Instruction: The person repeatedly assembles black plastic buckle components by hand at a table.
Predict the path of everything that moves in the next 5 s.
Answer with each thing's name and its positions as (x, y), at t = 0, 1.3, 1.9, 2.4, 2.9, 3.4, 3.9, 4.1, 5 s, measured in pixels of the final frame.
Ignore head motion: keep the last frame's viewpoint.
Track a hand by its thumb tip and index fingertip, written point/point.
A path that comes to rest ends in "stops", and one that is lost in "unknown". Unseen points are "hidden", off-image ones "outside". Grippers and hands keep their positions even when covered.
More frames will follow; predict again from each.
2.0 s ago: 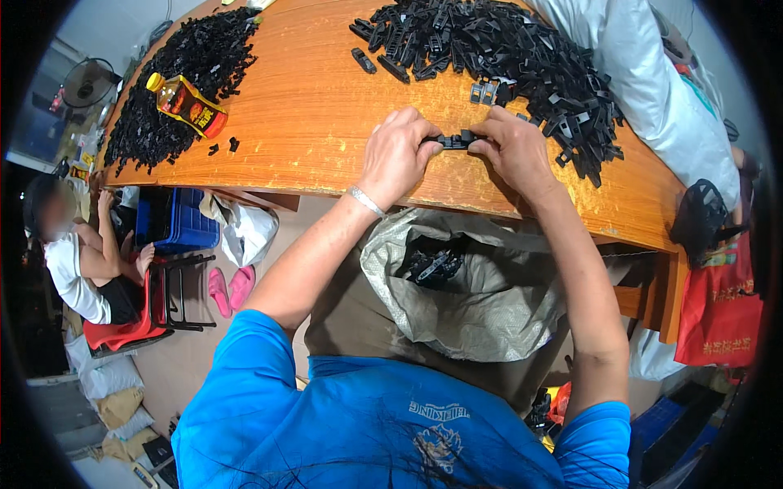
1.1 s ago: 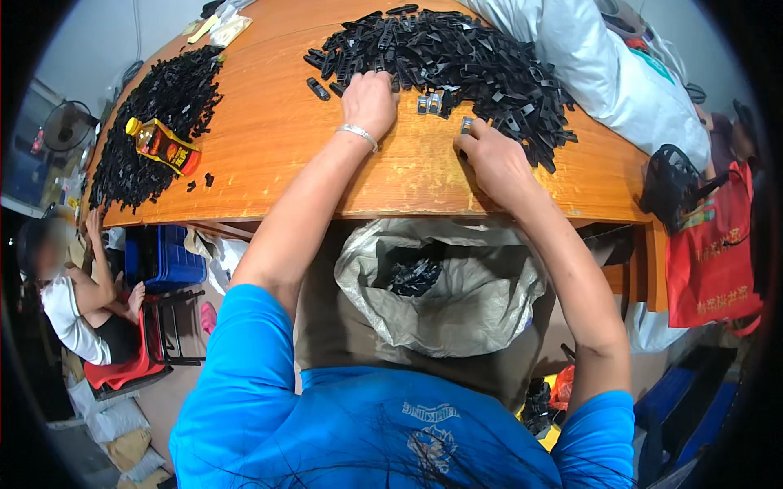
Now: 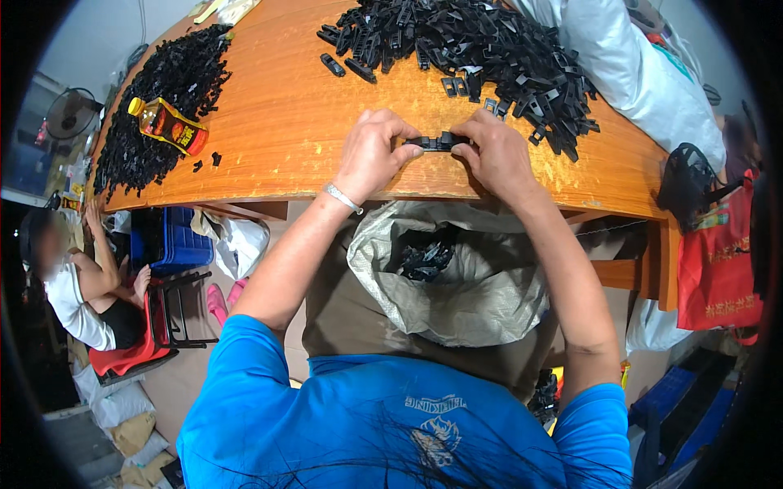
long black buckle piece: hidden hidden (431, 126) (420, 138) (426, 134) (435, 159) (430, 158) (431, 188) hidden
short black buckle piece: hidden hidden hidden hidden (474, 156) (466, 156) (444, 157) (439, 188) hidden
long black buckle piece: hidden hidden (417, 91) (417, 91) (417, 91) (417, 91) (417, 91) (417, 91) (439, 128)
short black buckle piece: hidden hidden hidden hidden (494, 126) (494, 126) (494, 126) (494, 126) (491, 154)
left hand: (413, 152)/(412, 137) (416, 85)/(427, 69) (428, 138)/(427, 118) (419, 150)/(412, 124) (412, 159)/(422, 154) (433, 172)/(431, 155) (430, 170)/(425, 158) (423, 191)/(423, 177) (434, 126)/(435, 117)
right hand: (456, 149)/(456, 134) (474, 100)/(467, 92) (457, 132)/(458, 124) (458, 144)/(456, 129) (483, 164)/(487, 159) (467, 165)/(471, 147) (450, 166)/(451, 151) (451, 195)/(454, 177) (500, 156)/(498, 151)

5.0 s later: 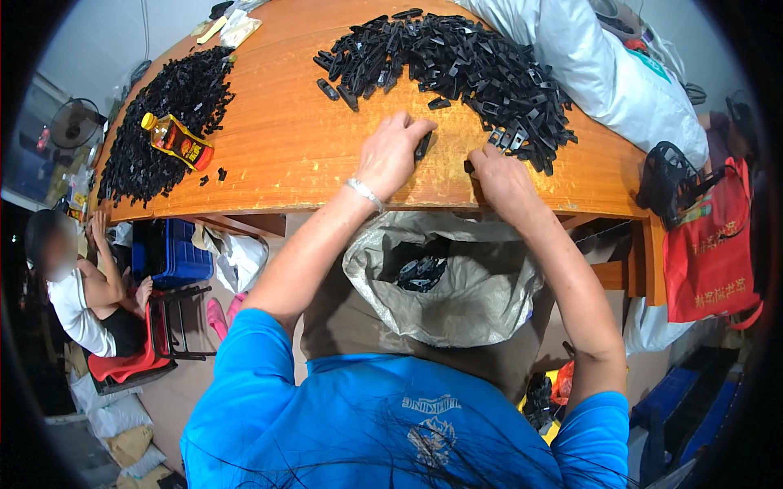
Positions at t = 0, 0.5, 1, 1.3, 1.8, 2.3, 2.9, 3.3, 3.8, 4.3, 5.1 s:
long black buckle piece: (422, 145) (415, 161) (412, 162) (427, 247) hidden hidden hidden hidden hidden hidden hidden
short black buckle piece: (469, 166) (443, 161) (425, 162) (433, 248) hidden hidden hidden hidden hidden hidden hidden
long black buckle piece: hidden hidden hidden hidden hidden (411, 131) (414, 155) (416, 172) (413, 171) hidden hidden
short black buckle piece: (439, 104) (439, 104) (439, 104) (439, 104) (432, 105) (455, 140) (458, 160) (465, 172) (435, 166) hidden hidden
long black buckle piece: hidden hidden hidden hidden hidden (423, 137) (434, 145) (418, 130) (418, 130) (418, 130) (443, 148)
left hand: (418, 144)/(419, 136) (412, 171)/(409, 158) (418, 176)/(412, 165) (372, 141)/(368, 124) (385, 99)/(372, 77) (410, 153)/(407, 126) (426, 148)/(427, 138) (408, 178)/(409, 153) (409, 181)/(403, 169) (408, 198)/(408, 185) (434, 155)/(420, 152)
right hand: (479, 168)/(477, 164) (443, 169)/(445, 155) (431, 170)/(433, 160) (433, 249)/(434, 233) (444, 109)/(438, 103) (449, 151)/(458, 137) (454, 171)/(457, 151) (465, 180)/(470, 165) (439, 173)/(442, 160) (462, 196)/(464, 183) (468, 157)/(470, 139)

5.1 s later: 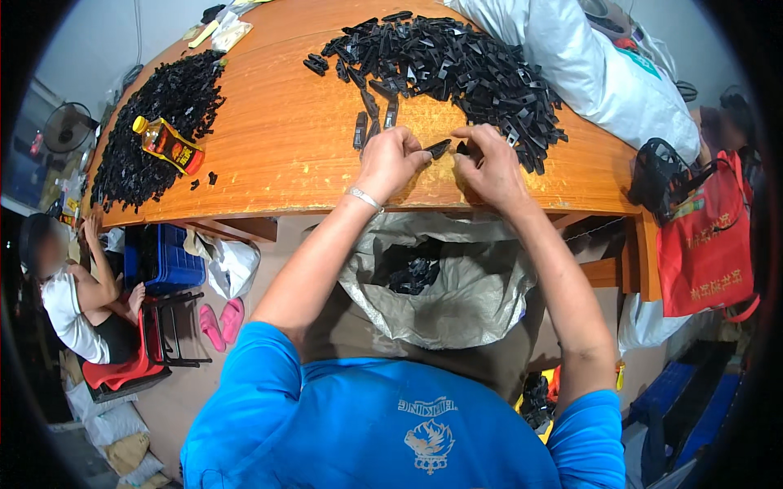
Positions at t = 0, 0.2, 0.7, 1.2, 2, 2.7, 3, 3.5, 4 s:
long black buckle piece: (436, 149) (439, 141) (423, 160) (417, 172) hidden hidden hidden hidden hidden
short black buckle piece: (464, 148) (457, 155) (466, 167) (445, 168) hidden hidden hidden hidden hidden
long black buckle piece: (372, 132) (372, 132) (372, 132) (372, 132) (402, 153) (427, 172) (422, 171) (420, 170) hidden
short black buckle piece: hidden hidden hidden hidden hidden (468, 131) (459, 166) (446, 166) hidden
left hand: (427, 156)/(413, 153) (433, 160)/(425, 149) (431, 173)/(424, 157) (414, 181)/(410, 169) (396, 184)/(391, 168) (408, 178)/(411, 162) (411, 180)/(407, 168) (411, 179)/(409, 169) (405, 175)/(409, 161)
right hand: (461, 157)/(463, 140) (446, 163)/(450, 149) (462, 173)/(468, 161) (449, 174)/(452, 159) (444, 215)/(448, 198) (477, 133)/(474, 126) (459, 172)/(467, 160) (449, 173)/(450, 158) (460, 178)/(463, 168)

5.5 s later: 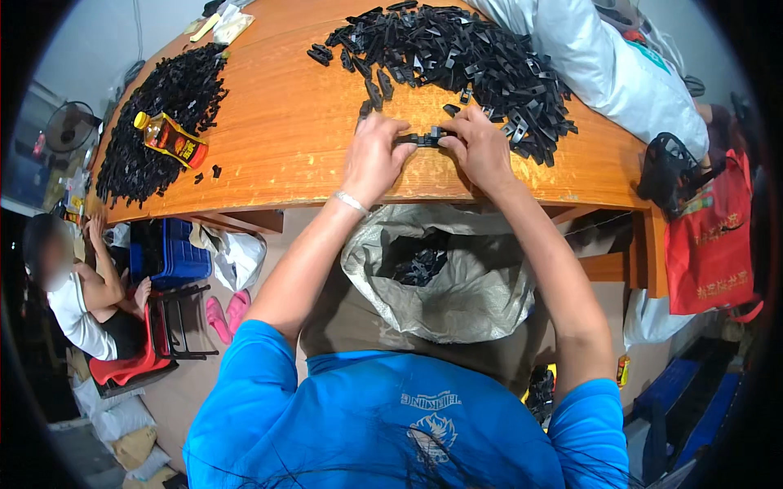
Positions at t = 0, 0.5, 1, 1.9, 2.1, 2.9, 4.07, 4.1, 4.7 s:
long black buckle piece: (414, 139) (422, 159) hidden hidden hidden hidden hidden hidden hidden
short black buckle piece: (440, 134) (432, 157) hidden hidden hidden hidden hidden hidden hidden
long black buckle piece: (365, 111) (365, 111) (368, 133) (413, 161) (412, 156) hidden hidden hidden hidden
short black buckle piece: (451, 110) (451, 110) (450, 110) (440, 157) (427, 155) hidden hidden hidden hidden
long black buckle piece: (373, 93) (373, 93) (373, 93) (373, 93) (373, 93) (383, 104) (416, 152) (416, 153) (413, 147)
short black buckle piece: hidden hidden hidden hidden hidden (484, 136) (461, 145) (453, 142) (427, 146)
left hand: (412, 146)/(406, 136) (416, 167)/(412, 158) (359, 129)/(371, 119) (406, 169)/(401, 160) (410, 165)/(403, 156) (382, 111)/(384, 96) (404, 158)/(400, 145) (404, 159)/(400, 146) (412, 159)/(405, 150)
right hand: (443, 140)/(444, 127) (439, 167)/(442, 154) (453, 119)/(452, 104) (444, 162)/(443, 149) (435, 159)/(436, 147) (495, 137)/(488, 129) (467, 149)/(470, 141) (456, 147)/(458, 139) (428, 156)/(431, 143)

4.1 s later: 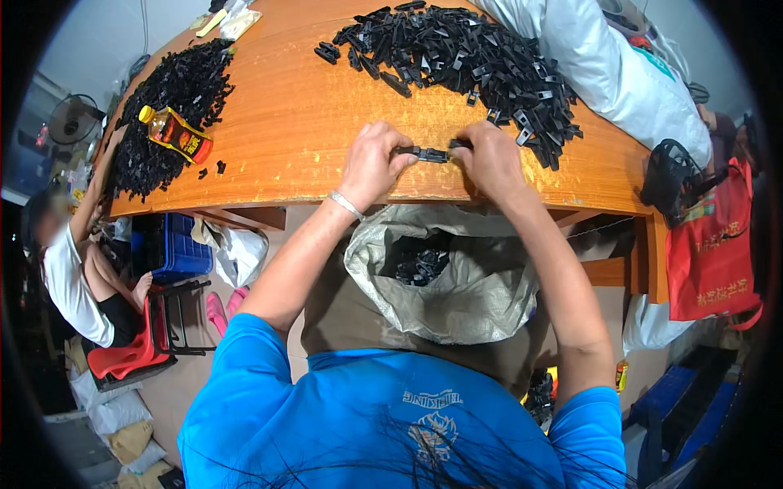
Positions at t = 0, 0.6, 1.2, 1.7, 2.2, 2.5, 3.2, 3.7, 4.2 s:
short black buckle piece: (460, 144) (434, 147) hidden hidden hidden hidden hidden hidden hidden
long black buckle piece: (396, 84) (396, 84) (402, 86) (415, 127) (431, 151) (428, 151) (426, 154) (428, 162) hidden
short black buckle piece: hidden hidden (485, 131) (483, 170) (483, 165) (467, 150) (448, 153) (440, 160) hidden
left hand: (410, 160)/(407, 147) (418, 160)/(412, 151) (416, 95)/(396, 87) (415, 135)/(399, 136) (412, 150)/(419, 141) (413, 160)/(409, 150) (417, 162)/(412, 153) (420, 169)/(417, 160) (421, 31)/(418, 23)
right hand: (463, 149)/(465, 141) (435, 157)/(439, 144) (485, 134)/(488, 124) (491, 178)/(489, 158) (492, 172)/(491, 164) (469, 161)/(475, 152) (450, 159)/(451, 142) (442, 170)/(445, 159) (446, 275)/(444, 255)

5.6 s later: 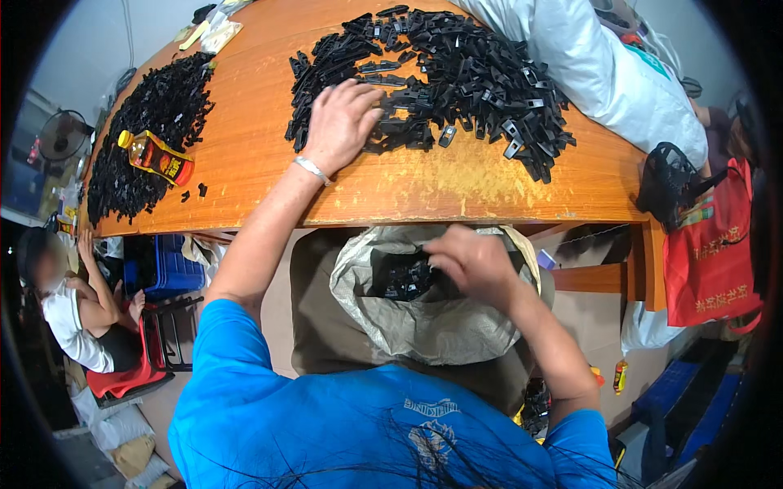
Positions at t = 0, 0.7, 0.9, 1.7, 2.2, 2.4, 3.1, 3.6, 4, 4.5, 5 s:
long black buckle piece: hidden hidden hidden (404, 90) (382, 88) (350, 121) (392, 166) (406, 171) (403, 165) (373, 169) (399, 186)
short black buckle piece: hidden hidden hidden hidden hidden hidden (405, 194) (405, 194) (405, 194) (398, 209) (423, 186)
short black buckle piece: hidden (447, 137) (459, 133) (462, 139) (419, 142) (423, 149) (434, 172) (446, 173) (448, 190) (469, 167) (469, 167)
left hand: (378, 111)/(377, 93) (393, 107)/(394, 91) (386, 101)/(389, 75) (400, 103)/(401, 78) (378, 101)/(378, 69) (351, 134)/(349, 98) (381, 178)/(383, 147) (393, 182)/(391, 168) (390, 179)/(388, 162) (365, 182)/(358, 175) (396, 195)/(392, 184)
right hand: (434, 262)/(429, 250) (446, 148)/(448, 135) (458, 145)/(460, 127) (466, 147)/(464, 131) (427, 150)/(423, 136) (389, 157)/(382, 140) (437, 172)/(438, 156) (434, 169)/(447, 155) (438, 184)/(448, 167) (407, 205)/(412, 191) (425, 188)/(427, 169)

